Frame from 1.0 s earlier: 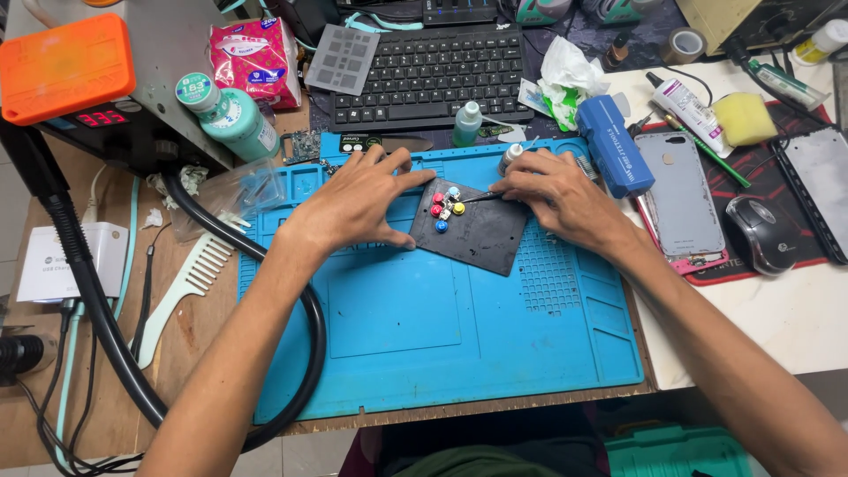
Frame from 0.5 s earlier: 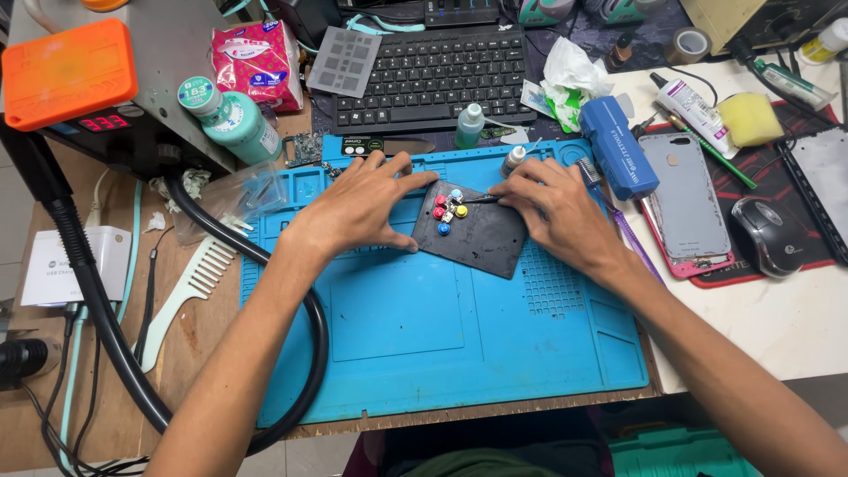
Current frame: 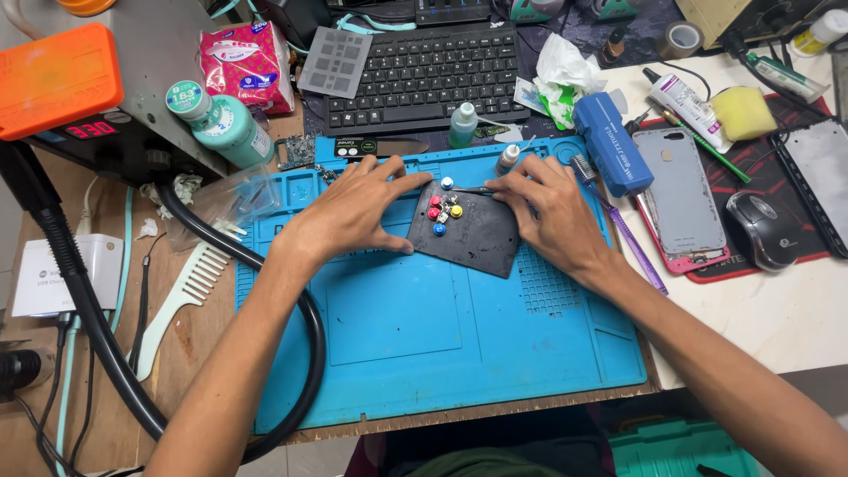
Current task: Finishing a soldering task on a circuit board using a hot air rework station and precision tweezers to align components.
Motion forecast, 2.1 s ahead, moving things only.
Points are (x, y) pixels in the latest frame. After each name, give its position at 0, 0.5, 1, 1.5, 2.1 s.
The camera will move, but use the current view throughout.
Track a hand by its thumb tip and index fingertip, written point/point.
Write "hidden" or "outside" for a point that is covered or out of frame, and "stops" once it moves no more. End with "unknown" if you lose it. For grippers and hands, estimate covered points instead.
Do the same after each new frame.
metal precision tweezers: (482, 191) (502, 190) (489, 196) (491, 192) (491, 183)
small black and silver switch cluster: (447, 208) (447, 208) (447, 208) (449, 203) (452, 187)
right hand: (496, 191)/(491, 189) (518, 191)/(508, 184) (501, 198)/(493, 189) (506, 191)/(498, 187) (505, 186)/(496, 176)

